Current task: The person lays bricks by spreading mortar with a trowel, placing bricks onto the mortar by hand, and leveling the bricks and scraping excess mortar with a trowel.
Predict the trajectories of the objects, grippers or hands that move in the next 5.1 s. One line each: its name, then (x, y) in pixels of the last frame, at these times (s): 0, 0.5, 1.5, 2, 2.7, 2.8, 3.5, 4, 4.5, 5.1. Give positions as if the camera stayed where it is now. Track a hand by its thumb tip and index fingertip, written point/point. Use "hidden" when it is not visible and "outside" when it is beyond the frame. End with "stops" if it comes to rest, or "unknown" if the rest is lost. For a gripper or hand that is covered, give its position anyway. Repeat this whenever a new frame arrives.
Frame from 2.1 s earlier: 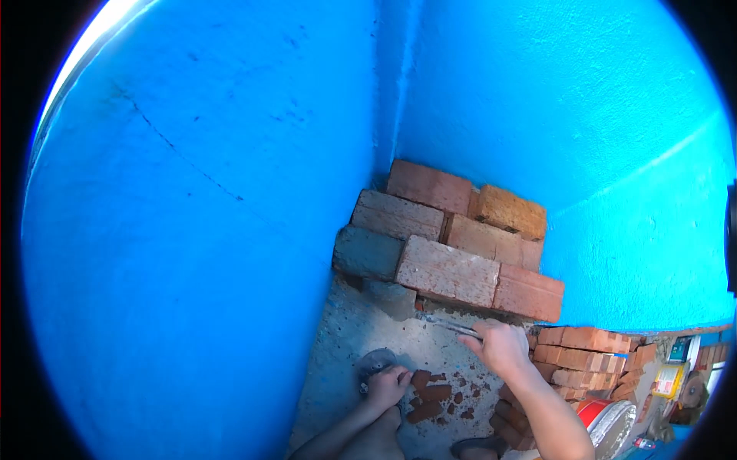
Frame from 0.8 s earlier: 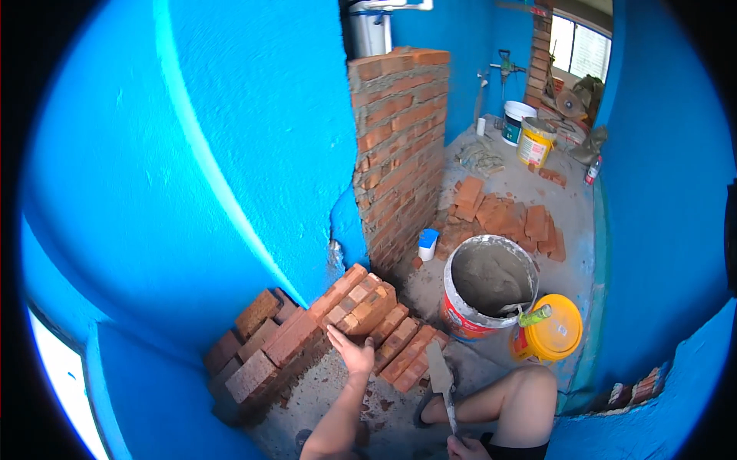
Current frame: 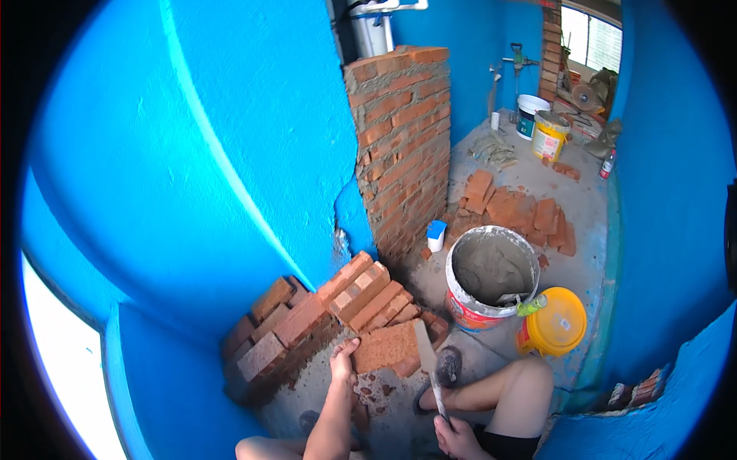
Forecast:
steel brick trowel: (431, 370) (403, 364) (346, 356) (345, 365) (334, 389) (332, 390) (253, 383) (244, 387) stops
red brick: (380, 348) (370, 363) (340, 441) (241, 384) (240, 384) (240, 383) (234, 385) stops
left hand: (356, 341)/(351, 341) (354, 350)/(351, 350) (311, 410)/(358, 411) (256, 400)/(241, 365) (250, 395)/(235, 369) (250, 395)/(236, 369) (265, 401)/(242, 389) (264, 405)/(240, 391) (264, 406)/(241, 391) (258, 408)/(239, 392)
right hand: (438, 418)/(440, 429) (410, 397)/(419, 410) (370, 435)/(364, 419) (362, 425)/(365, 418) (351, 428)/(358, 423) (348, 428)/(356, 423) (282, 405)/(281, 395) (268, 396)/(261, 389) stops

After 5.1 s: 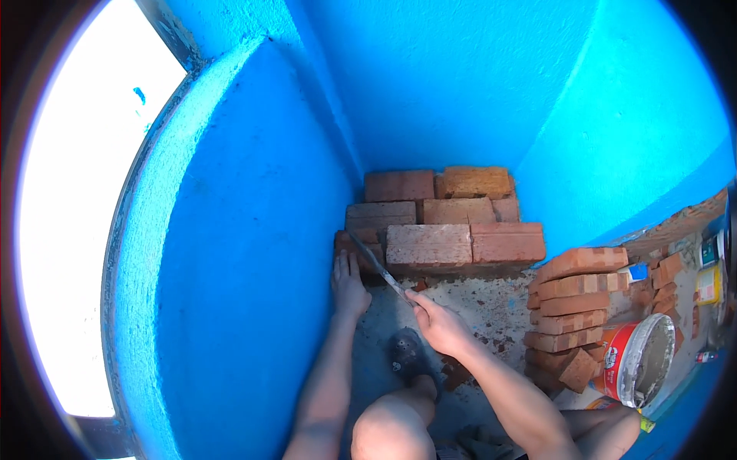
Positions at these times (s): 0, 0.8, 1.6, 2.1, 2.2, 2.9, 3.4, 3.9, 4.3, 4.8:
steel brick trowel: (386, 274) (470, 286) (391, 292) (418, 264) (433, 266) (449, 276) (441, 258) (516, 212) (507, 225) (498, 224)
left hand: (360, 290)/(351, 256) (377, 327)/(363, 296) (389, 402)/(378, 384) (381, 357)/(374, 336) (380, 326)/(376, 301) (415, 294)/(410, 256) (417, 294)/(409, 257) (408, 294)/(407, 256) stops
right hand: (418, 312)/(412, 292) (513, 297)/(514, 289) (439, 308)/(442, 304) (438, 306)/(442, 326) (451, 305)/(447, 326) (455, 303)/(446, 319) (443, 291)/(435, 308) (521, 234)/(516, 238) (520, 225)/(511, 217) (511, 228)/(500, 229)

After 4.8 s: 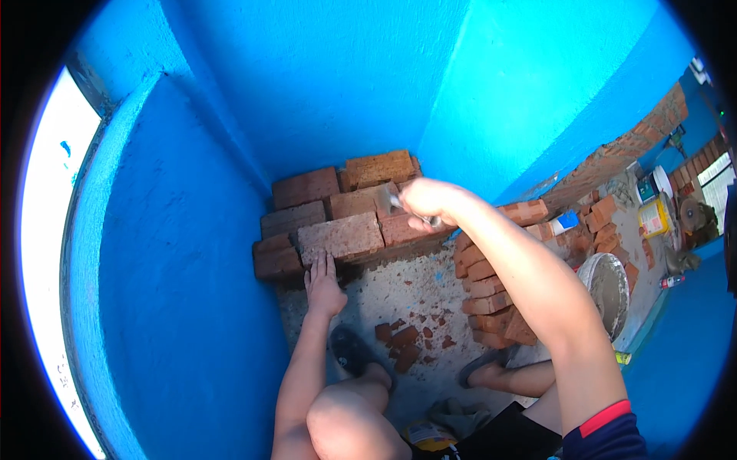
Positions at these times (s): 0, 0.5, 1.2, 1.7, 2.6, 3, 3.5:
steel brick trowel: (396, 201) (361, 223) (540, 314) (423, 297) (397, 265) (341, 294) (313, 317)
green-handled mortar trowel: (621, 356) (621, 356) (621, 356) (601, 332) (600, 304) (619, 319) (499, 313)
left hand: (336, 291)/(327, 255) (339, 292)/(329, 255) (536, 361)/(522, 360) (422, 299)/(423, 322) (396, 265)/(406, 286) (349, 272)/(360, 286) (310, 289)/(327, 301)
right hand: (408, 203)/(400, 206) (379, 234)/(368, 224) (538, 416)/(530, 391) (598, 345)/(597, 342) (602, 321)/(603, 324) (618, 336)/(617, 337) (499, 322)/(498, 326)

